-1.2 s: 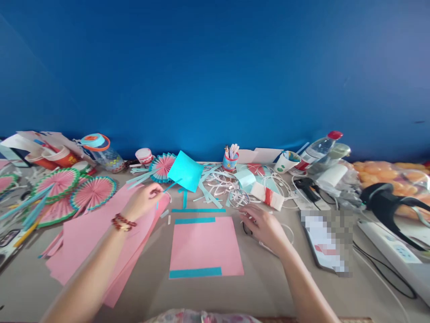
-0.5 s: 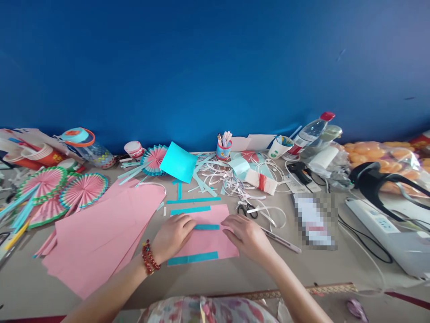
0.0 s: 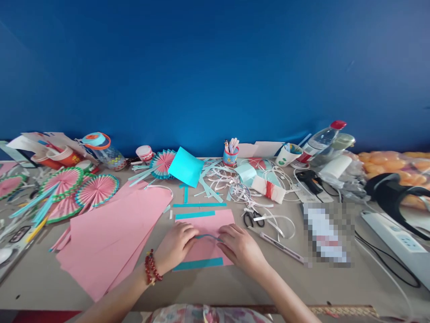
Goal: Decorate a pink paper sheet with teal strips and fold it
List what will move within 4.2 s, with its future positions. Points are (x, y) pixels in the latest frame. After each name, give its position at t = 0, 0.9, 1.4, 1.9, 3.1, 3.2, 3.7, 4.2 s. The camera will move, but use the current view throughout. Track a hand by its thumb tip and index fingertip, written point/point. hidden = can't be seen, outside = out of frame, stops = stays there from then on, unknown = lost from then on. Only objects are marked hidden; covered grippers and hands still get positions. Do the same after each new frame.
thin roll of white double-sided tape: (239, 192) (241, 194) (257, 174) (224, 206) (238, 215) (240, 214) (246, 217) (247, 235)
left hand: (195, 236)/(199, 237) (192, 243)/(198, 233) (191, 247)/(194, 240) (203, 224)/(206, 221) (208, 215)/(207, 219) (208, 215)/(206, 220) (203, 218)/(206, 212) (203, 236)/(211, 230)
right hand: (221, 242)/(219, 242) (245, 198)/(244, 200) (272, 172)/(270, 176) (234, 212)/(232, 217) (230, 214)/(232, 216) (232, 213)/(232, 213) (239, 216)/(239, 218) (235, 233)/(242, 233)

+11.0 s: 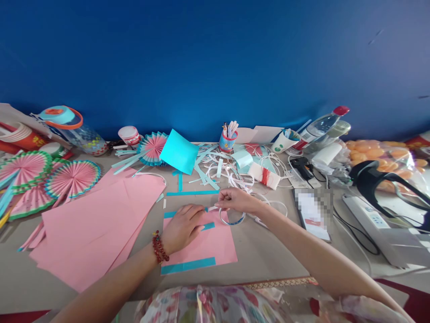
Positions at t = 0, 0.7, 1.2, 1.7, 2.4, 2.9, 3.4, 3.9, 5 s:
pink paper sheet with teal borders: (199, 238) (199, 238) (199, 238) (199, 238) (199, 238) (199, 238) (192, 241) stops
thin roll of white double-sided tape: (232, 212) (232, 212) (238, 212) (240, 215) (240, 216) (240, 217) (234, 222) (235, 221) (234, 237)
left hand: (200, 225)/(208, 214) (201, 225)/(208, 216) (199, 223)/(208, 214) (200, 222)/(208, 214) (200, 222)/(209, 214) (210, 223)/(216, 209) (202, 225)/(208, 213) (209, 221)/(216, 214) (212, 223)/(218, 214)
right hand: (214, 205)/(222, 205) (215, 205)/(222, 205) (220, 204)/(226, 205) (223, 205)/(227, 205) (223, 206)/(227, 205) (222, 206)/(227, 206) (221, 207)/(223, 204) (223, 208)/(225, 205) (230, 219)/(227, 215)

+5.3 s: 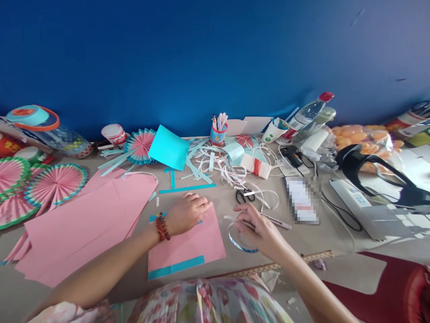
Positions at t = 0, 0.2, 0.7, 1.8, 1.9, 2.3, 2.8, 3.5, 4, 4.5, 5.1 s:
thin roll of white double-sided tape: (244, 236) (240, 237) (235, 242) (251, 257) (249, 252) (248, 259) (238, 258) stops
left hand: (204, 213)/(212, 205) (203, 208)/(209, 207) (217, 239)/(211, 241) (193, 259)/(203, 254) (192, 255)/(203, 250) (195, 253)/(203, 249) stops
right hand: (238, 221)/(236, 214) (236, 232)/(235, 225) (230, 246)/(228, 236) (238, 254)/(238, 261) (236, 254)/(237, 260) (228, 248)/(232, 251) (218, 245)/(222, 249) (220, 244)/(221, 249) (217, 245)/(220, 248) stops

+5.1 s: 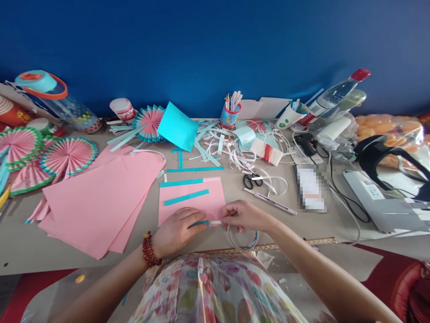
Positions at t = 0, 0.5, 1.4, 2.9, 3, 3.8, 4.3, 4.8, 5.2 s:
left hand: (202, 229)/(209, 224) (203, 228)/(210, 224) (200, 230)/(212, 224) (200, 231)/(209, 226) (200, 230)/(209, 226) (202, 229)/(210, 225) (203, 229)/(209, 223) (219, 232)/(226, 223) (218, 230)/(222, 225)
right hand: (221, 222)/(224, 225) (221, 221)/(224, 226) (224, 221)/(225, 225) (232, 216)/(241, 220) (232, 216)/(240, 220) (233, 217)/(238, 220) (232, 217)/(239, 220) (235, 215)/(239, 219) (237, 216)/(240, 222)

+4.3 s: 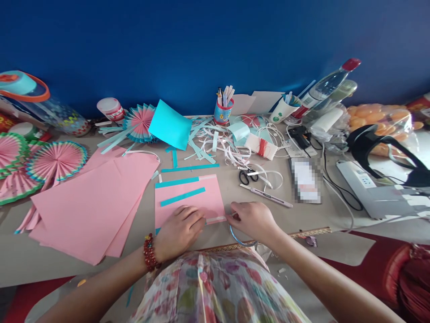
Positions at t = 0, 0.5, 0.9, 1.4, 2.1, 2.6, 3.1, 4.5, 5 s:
thin roll of white double-sided tape: (243, 231) (243, 228) (242, 233) (240, 239) (241, 238) (241, 240) (256, 234) (237, 173) (234, 172)
left hand: (200, 228)/(207, 221) (217, 230)/(224, 220) (216, 228)/(220, 223) (218, 229)/(222, 222) (217, 231)/(222, 223) (219, 231)/(223, 222) (220, 234)/(227, 217) (182, 209)/(189, 204) (193, 188)/(194, 178)
right hand: (230, 214)/(237, 216) (232, 212)/(237, 215) (234, 213)/(238, 218) (235, 218)/(237, 223) (236, 218)/(238, 224) (236, 220)/(237, 226) (253, 216)/(256, 221) (232, 192)/(225, 184) (210, 185)/(204, 181)

